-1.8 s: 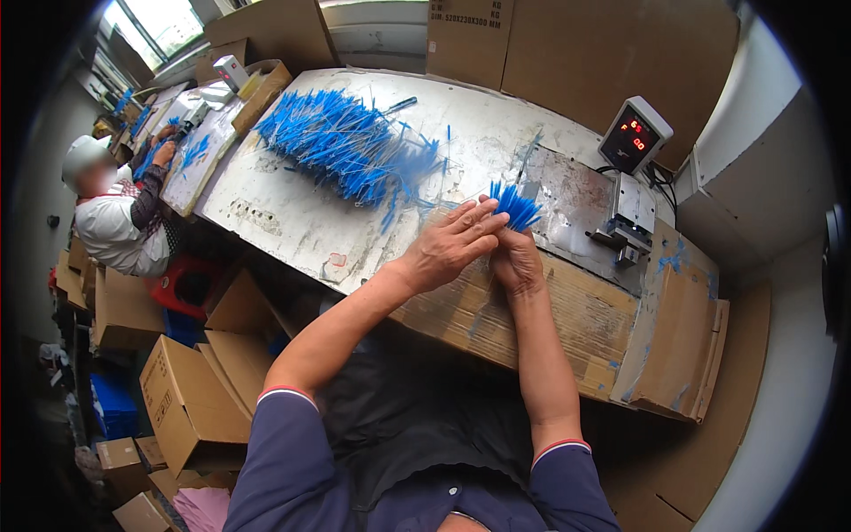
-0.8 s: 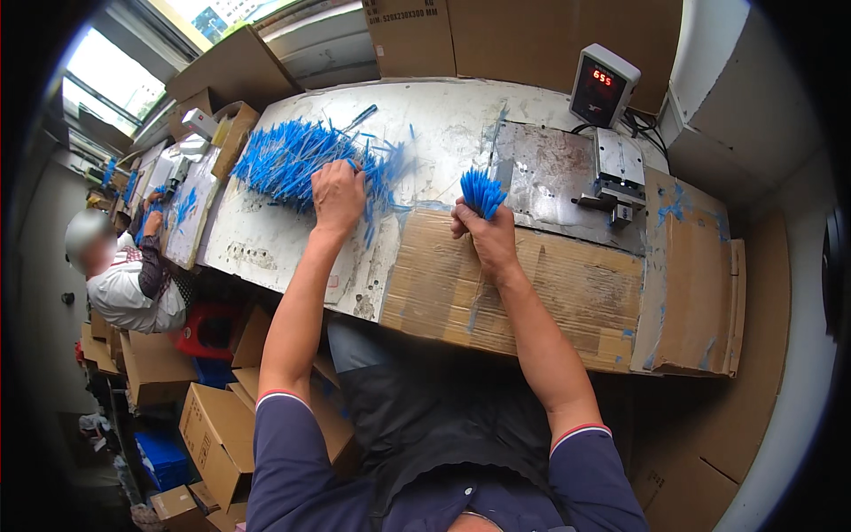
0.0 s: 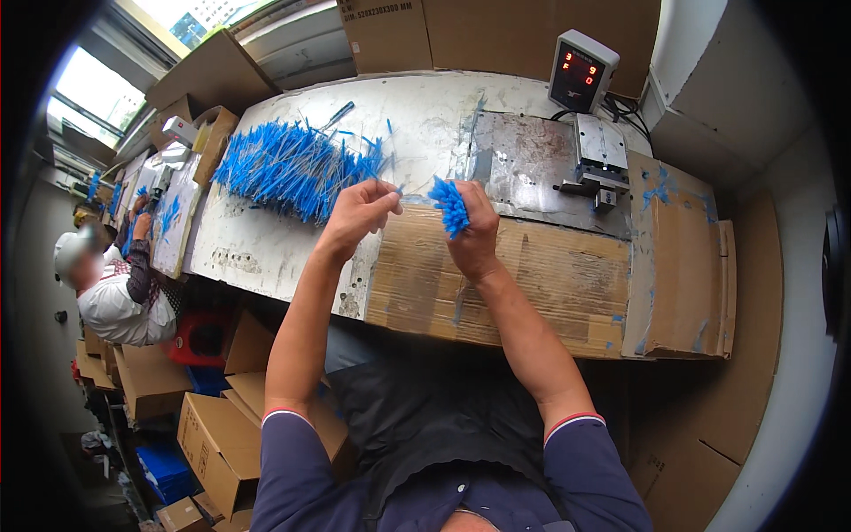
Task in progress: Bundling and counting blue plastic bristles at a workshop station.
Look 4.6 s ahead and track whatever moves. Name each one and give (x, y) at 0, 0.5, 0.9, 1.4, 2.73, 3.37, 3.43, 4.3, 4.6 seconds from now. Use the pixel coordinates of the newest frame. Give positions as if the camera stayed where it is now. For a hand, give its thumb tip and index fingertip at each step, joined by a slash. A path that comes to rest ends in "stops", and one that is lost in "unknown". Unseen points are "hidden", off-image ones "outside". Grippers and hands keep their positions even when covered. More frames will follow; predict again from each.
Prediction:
bundle of blue-tipped bristles: (452, 209) (443, 205) (434, 219) (456, 195) (466, 190) (465, 188) (466, 188) (477, 183) (476, 184)
single blue-tipped bristle: (394, 166) (399, 186) (402, 188) (416, 175) hidden hidden hidden hidden hidden
small tuft of blue-tipped bristles: hidden hidden hidden hidden hidden (343, 169) (342, 168) (405, 194) (439, 196)
left hand: (395, 193)/(396, 194) (414, 202)/(414, 206) (419, 214)/(420, 213) (401, 180)/(405, 177) (369, 180)/(355, 177) (350, 171)/(343, 162) (346, 171)/(340, 163) (408, 180)/(413, 176) (447, 193)/(448, 190)
right hand: (441, 205)/(445, 189) (441, 210)/(434, 195) (436, 222)/(431, 214) (438, 205)/(433, 202) (445, 195)/(442, 194) (448, 193)/(445, 192) (448, 192)/(445, 191) (449, 190)/(452, 181) (456, 188)/(458, 185)

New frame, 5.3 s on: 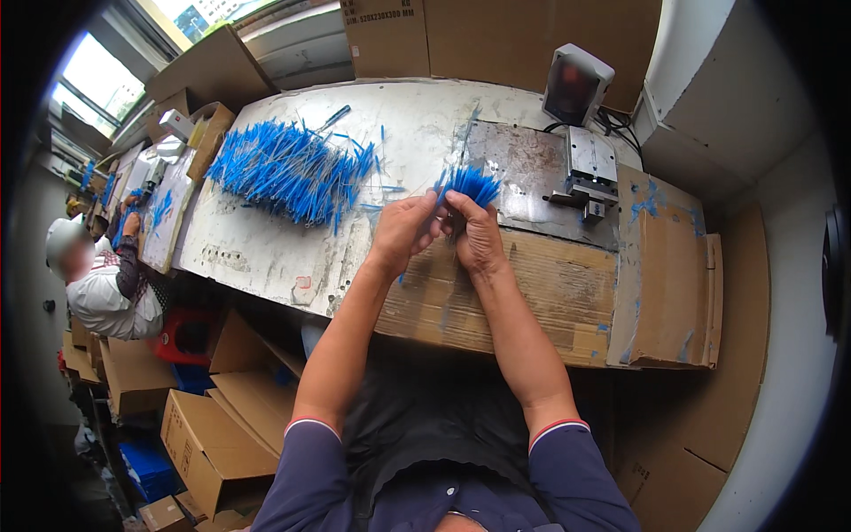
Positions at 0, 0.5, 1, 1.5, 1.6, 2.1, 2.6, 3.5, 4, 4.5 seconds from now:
bundle of blue-tipped bristles: (469, 192) (463, 191) (496, 189) (520, 192) (520, 190) (457, 197) (499, 184) (514, 179) (447, 200) (467, 186)
small tuft of blue-tipped bristles: (425, 223) (426, 220) (419, 242) (406, 238) (399, 234) (408, 196) (399, 204) hidden hidden hidden
left hand: (430, 193)/(442, 214) (430, 183)/(438, 213) (435, 196)/(442, 211) (391, 179)/(410, 189) (378, 173)/(400, 181) (355, 141)/(384, 141) (357, 170)/(384, 165) (411, 240)/(404, 240) (414, 241)/(412, 238) (367, 185)/(366, 175)
right hand: (450, 194)/(447, 188) (444, 200)/(442, 193) (478, 179)/(477, 177) (502, 176)/(502, 175) (502, 175)/(502, 175) (426, 214)/(426, 201) (469, 181)/(474, 172) (486, 172)/(491, 167) (428, 206)/(428, 199) (443, 193)/(442, 191)

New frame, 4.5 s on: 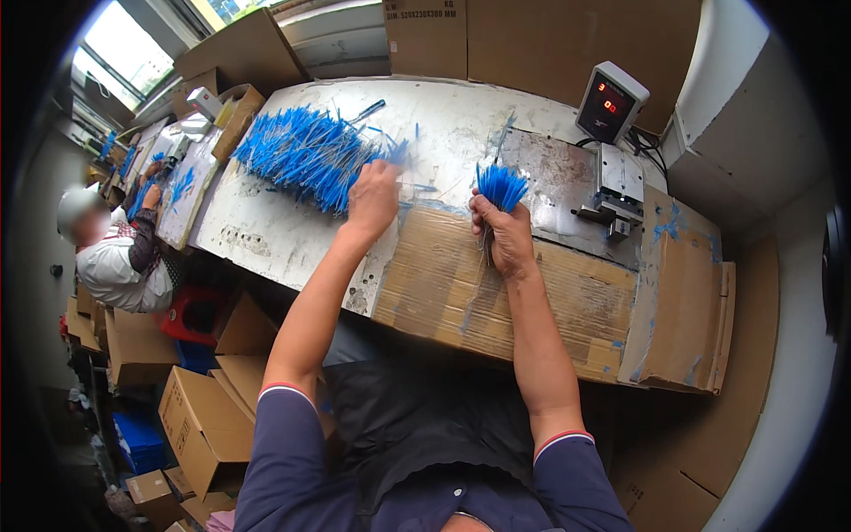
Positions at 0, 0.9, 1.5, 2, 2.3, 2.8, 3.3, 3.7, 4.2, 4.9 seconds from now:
bundle of blue-tipped bristles: (500, 193) (504, 200) (498, 198) (498, 200) (497, 200) (496, 200) (495, 200) (487, 201) (445, 219) (422, 223)
left hand: (400, 182)/(399, 171) (456, 222)/(458, 217) (395, 196)/(400, 192) (367, 173)/(364, 172) (357, 171)/(352, 167) (357, 181)/(354, 180) (379, 247)/(381, 241) (362, 249)/(360, 243) (370, 202)/(375, 200) (388, 232)/(398, 230)
right hand: (477, 197)/(475, 195) (475, 204)/(481, 198) (472, 202)/(476, 196) (470, 206)/(475, 198) (471, 208)/(474, 199) (467, 208)/(471, 202) (469, 206)/(471, 203) (463, 210)/(465, 206) (428, 233)/(430, 230) (412, 248)/(417, 238)

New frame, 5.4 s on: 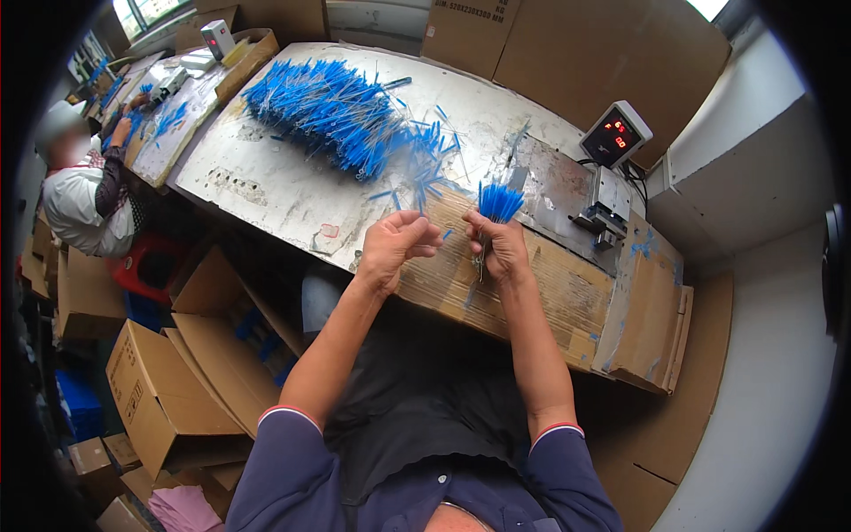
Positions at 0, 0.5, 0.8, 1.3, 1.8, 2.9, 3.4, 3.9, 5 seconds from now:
bundle of blue-tipped bristles: (497, 209) (488, 223) (493, 234) (512, 247) (511, 247) (510, 247) (526, 238) (538, 247) (532, 228)
left hand: (424, 217)/(427, 218) (455, 240)/(455, 244) (464, 252)/(465, 257) (462, 265)/(459, 270) (472, 270)/(474, 276) (476, 251)/(476, 256) (474, 213)/(478, 202) (546, 242)/(549, 208) (445, 234)/(438, 230)
right hand: (471, 213)/(473, 212) (468, 232)/(470, 228) (467, 242)/(472, 241) (484, 244)/(492, 244) (485, 249)/(489, 247) (488, 245)/(488, 236) (497, 236)/(504, 226) (503, 239)/(511, 221) (511, 230)/(510, 225)

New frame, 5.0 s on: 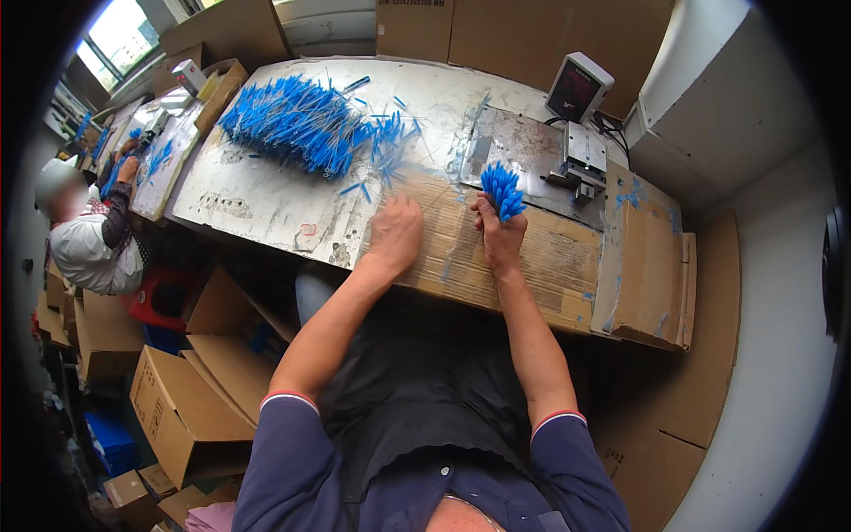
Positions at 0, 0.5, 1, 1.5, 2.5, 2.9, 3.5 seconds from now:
bundle of blue-tipped bristles: (501, 194) (446, 225) (522, 194) (505, 193) (518, 197) (510, 194) (528, 200)
single blue-tipped bristle: hidden hidden (397, 212) (420, 203) (426, 237) (421, 239) (450, 205)
left hand: (418, 216)/(411, 213) (418, 216)/(420, 212) (386, 210)/(396, 204) (414, 203)/(422, 197) (423, 215)/(433, 210) (418, 234)/(418, 232) (446, 221)/(437, 216)
right hand: (481, 200)/(479, 196) (450, 224)/(445, 207) (499, 193)/(500, 189) (484, 196)/(483, 192) (493, 194)/(492, 193) (489, 194)/(487, 193) (504, 195)/(501, 193)

